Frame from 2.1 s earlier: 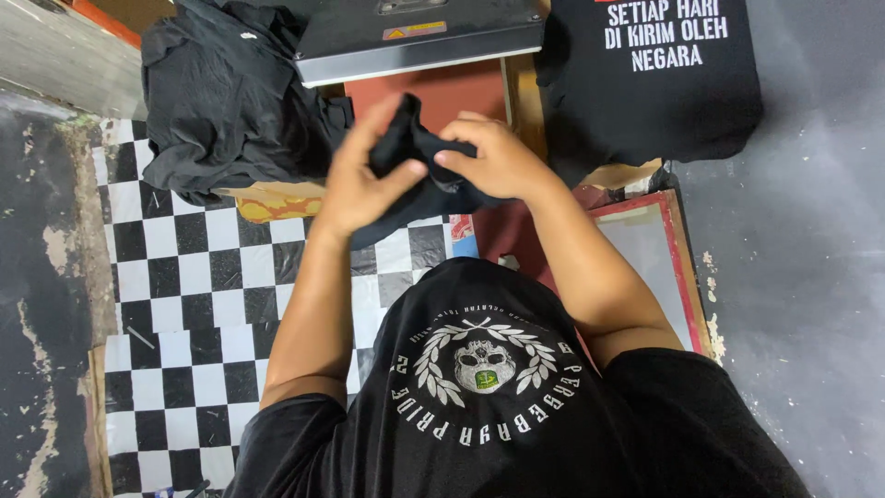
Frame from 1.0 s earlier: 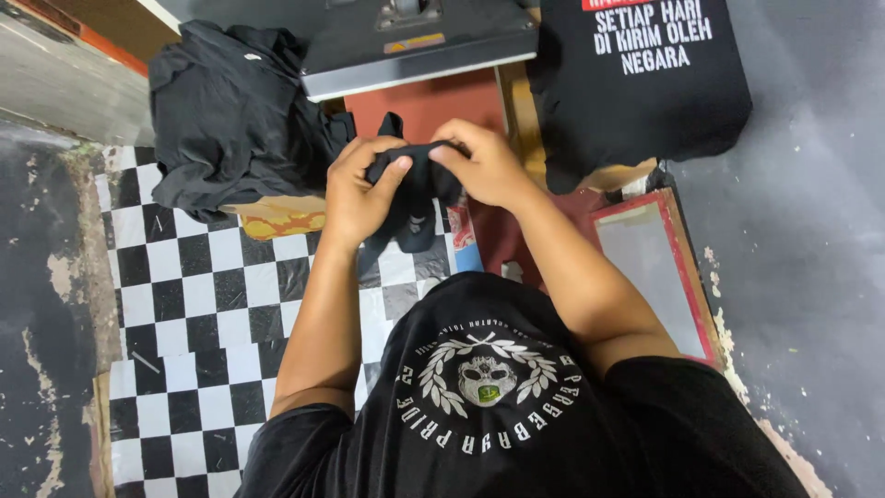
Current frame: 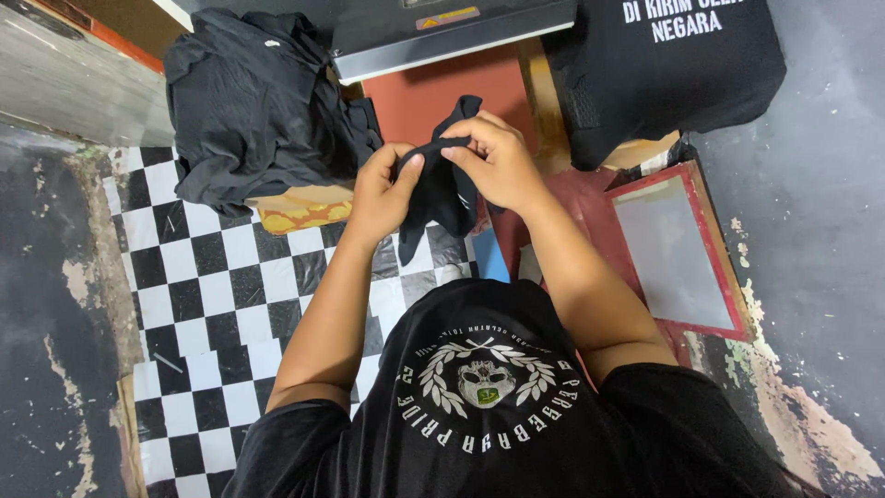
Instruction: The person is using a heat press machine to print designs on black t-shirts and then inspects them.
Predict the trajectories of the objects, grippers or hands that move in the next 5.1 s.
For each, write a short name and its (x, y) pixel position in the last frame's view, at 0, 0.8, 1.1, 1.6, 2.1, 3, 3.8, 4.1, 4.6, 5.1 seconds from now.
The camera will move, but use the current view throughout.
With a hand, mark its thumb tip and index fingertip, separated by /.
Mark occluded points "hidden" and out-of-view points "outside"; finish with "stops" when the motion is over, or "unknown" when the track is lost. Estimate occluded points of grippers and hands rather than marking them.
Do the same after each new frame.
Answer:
black t-shirt with Forever Green print: (440, 187) (465, 174) (481, 179) (471, 171) (462, 169) (459, 192) (541, 181) (558, 177) (488, 204) (442, 173)
left hand: (420, 159)/(420, 161) (419, 115)/(411, 112) (474, 131)/(465, 129) (448, 142)/(435, 121) (423, 158)/(424, 129) (351, 173)/(366, 153) (441, 173)/(426, 160) (466, 153)/(483, 128) (449, 134)/(472, 102) (356, 127)/(342, 125)
right hand: (447, 155)/(447, 142) (502, 149)/(504, 140) (483, 157)/(482, 120) (478, 126)/(482, 108) (477, 144)/(468, 118) (541, 132)/(551, 122) (638, 111)/(643, 109) (653, 86)/(680, 69) (519, 202)/(511, 161) (505, 145)/(504, 149)

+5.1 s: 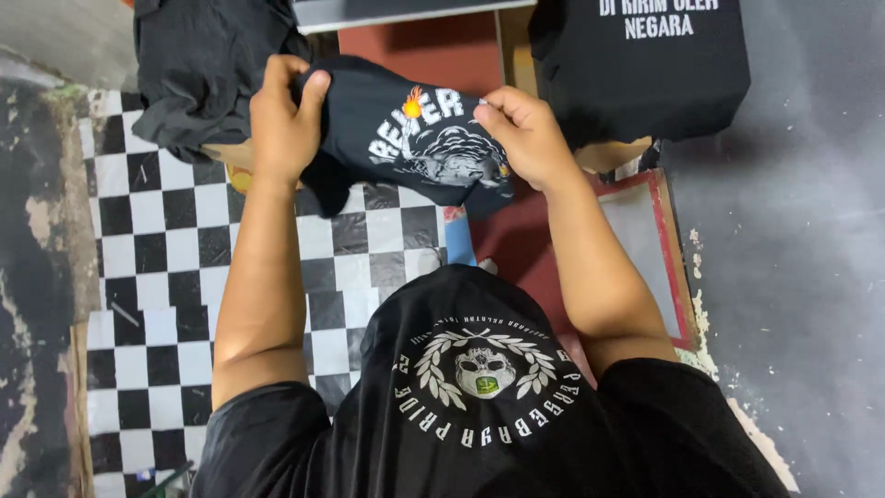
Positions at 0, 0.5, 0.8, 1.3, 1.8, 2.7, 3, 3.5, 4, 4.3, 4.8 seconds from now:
black t-shirt with Forever Green print: (412, 136) (438, 160) (445, 169) (455, 119) (461, 132) (461, 134) (458, 151) (457, 144) (447, 140) (444, 140) (453, 130)
left hand: (324, 75)/(309, 72) (409, 148)/(391, 120) (433, 144)/(429, 120) (403, 77)/(408, 87) (413, 83)/(401, 96) (412, 78)/(445, 68) (421, 84)/(438, 95) (468, 115)/(448, 92) (428, 104)/(411, 85) (442, 101)/(426, 84) (370, 102)/(382, 94)
right hand: (478, 112)/(478, 118) (430, 103)/(422, 103) (452, 99)/(443, 95) (488, 113)/(498, 111) (510, 85)/(526, 79) (505, 103)/(519, 78) (495, 124)/(500, 123) (492, 115)/(492, 118) (506, 111)/(503, 112) (480, 134)/(483, 118) (515, 85)/(515, 87)

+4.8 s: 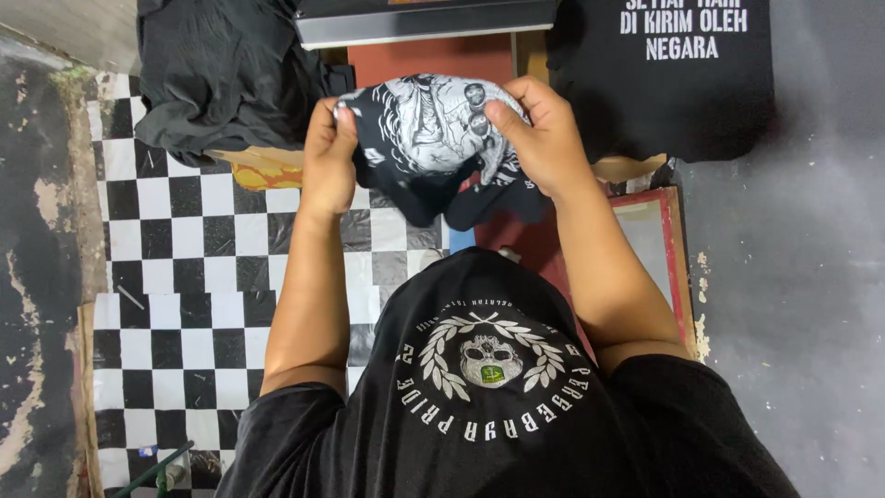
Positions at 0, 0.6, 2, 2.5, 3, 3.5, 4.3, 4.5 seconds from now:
black t-shirt with Forever Green print: (431, 145) (429, 154) (418, 170) (419, 177) (449, 195) (451, 219) (427, 183) (418, 183)
left hand: (352, 114)/(366, 106) (379, 121)/(375, 120) (404, 174)/(389, 153) (395, 172)/(401, 140) (406, 214)/(406, 182) (438, 216)/(429, 193) (401, 185)/(386, 161) (380, 183)/(369, 151)
right hand: (492, 106)/(493, 108) (473, 152)/(481, 121) (442, 136)/(443, 131) (449, 174)/(460, 124) (467, 167)/(466, 148) (463, 197)/(459, 175) (454, 156)/(466, 149) (453, 175)/(458, 161)

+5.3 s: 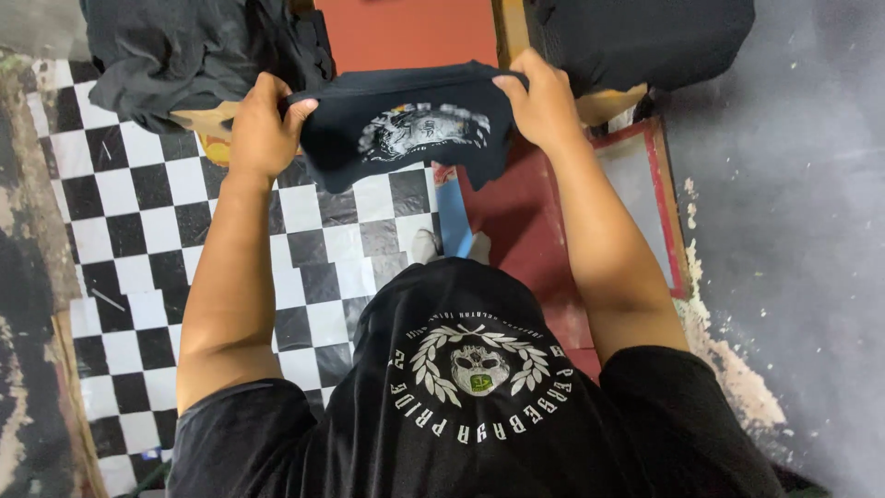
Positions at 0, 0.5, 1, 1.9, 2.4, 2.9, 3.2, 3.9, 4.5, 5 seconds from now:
black t-shirt with Forever Green print: (408, 125) (481, 156) outside outside outside outside outside outside outside outside
left hand: (316, 106)/(285, 98) (317, 163)/(303, 161) (304, 159)/(297, 151) (356, 127)/(337, 119) (344, 123)/(335, 134) (344, 140)/(339, 152) (300, 112)/(306, 113) outside (340, 102)/(330, 109) (344, 124)/(335, 128)
right hand: (497, 77)/(513, 74) (517, 132)/(527, 130) (537, 145)/(536, 132) (492, 102)/(508, 95) (494, 93)/(504, 98) (493, 119)/(501, 127) (508, 76)/(509, 69) outside (496, 70)/(504, 65) (507, 107)/(518, 104)

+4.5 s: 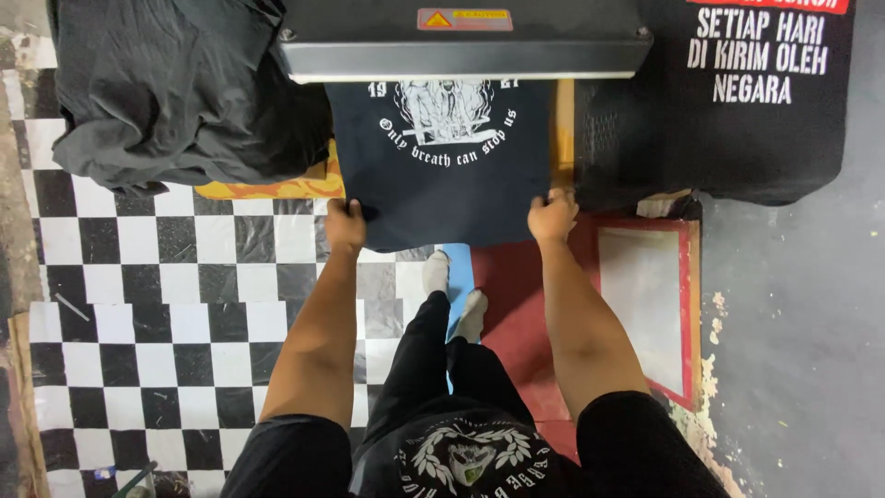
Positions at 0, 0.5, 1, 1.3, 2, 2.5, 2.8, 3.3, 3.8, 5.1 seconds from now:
black t-shirt with Forever Green print: (445, 152) (458, 153) (454, 193) (457, 213) (461, 187) (491, 157) stops
heat press lid with lever handle: (465, 33) (465, 33) (465, 33) (465, 33) (465, 33) (465, 33) (465, 33) (465, 33) (465, 33) outside
left hand: (358, 200)/(346, 202) (359, 221)/(348, 220) (373, 241)/(370, 241) (368, 240)/(366, 239) (357, 224)/(337, 208) (401, 248)/(387, 207) (432, 268)/(425, 232) (497, 271)/(488, 223) (526, 186)/(525, 129) unknown
right hand: (536, 198)/(546, 196) (540, 234)/(552, 231) (531, 245)/(535, 243) (535, 241)/(538, 239) (551, 225)/(561, 217) (514, 234)/(525, 203) (522, 245)/(530, 213) (555, 254)/(572, 203) (605, 174)/(629, 117) unknown

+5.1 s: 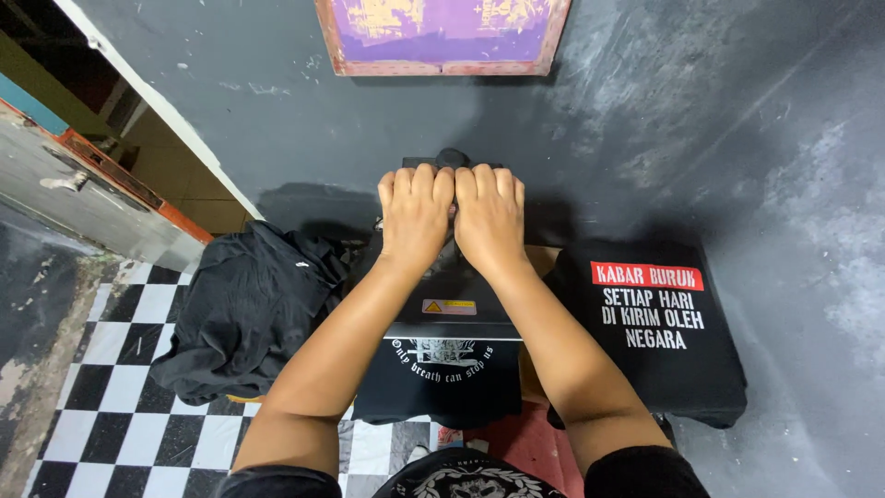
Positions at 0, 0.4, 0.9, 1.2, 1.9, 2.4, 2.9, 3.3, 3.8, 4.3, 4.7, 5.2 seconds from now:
heat press lid with lever handle: (451, 270) (451, 268) (453, 303) (450, 324) (445, 340) (440, 340) (444, 341) (450, 343) (454, 344) (458, 345) (461, 345) (445, 344)
left hand: (442, 193)/(446, 170) (445, 190)/(448, 167) (447, 300)/(451, 269) (433, 400)/(444, 362) (430, 409)/(432, 409) (424, 412)/(428, 411) (427, 414)/(430, 411) (430, 413)/(434, 411) (436, 411)/(441, 407) (437, 416)/(443, 409) (437, 414)/(442, 406) (429, 413)/(433, 406)
right hand: (461, 194)/(459, 173) (460, 197)/(456, 170) (466, 299)/(461, 273) (460, 401)/(455, 364) (451, 413)/(452, 413) (448, 415)/(447, 415) (450, 418)/(450, 417) (456, 420)/(454, 419) (457, 419)/(456, 421) (463, 426)/(461, 423) (463, 423)/(459, 414) (451, 420)/(444, 410)

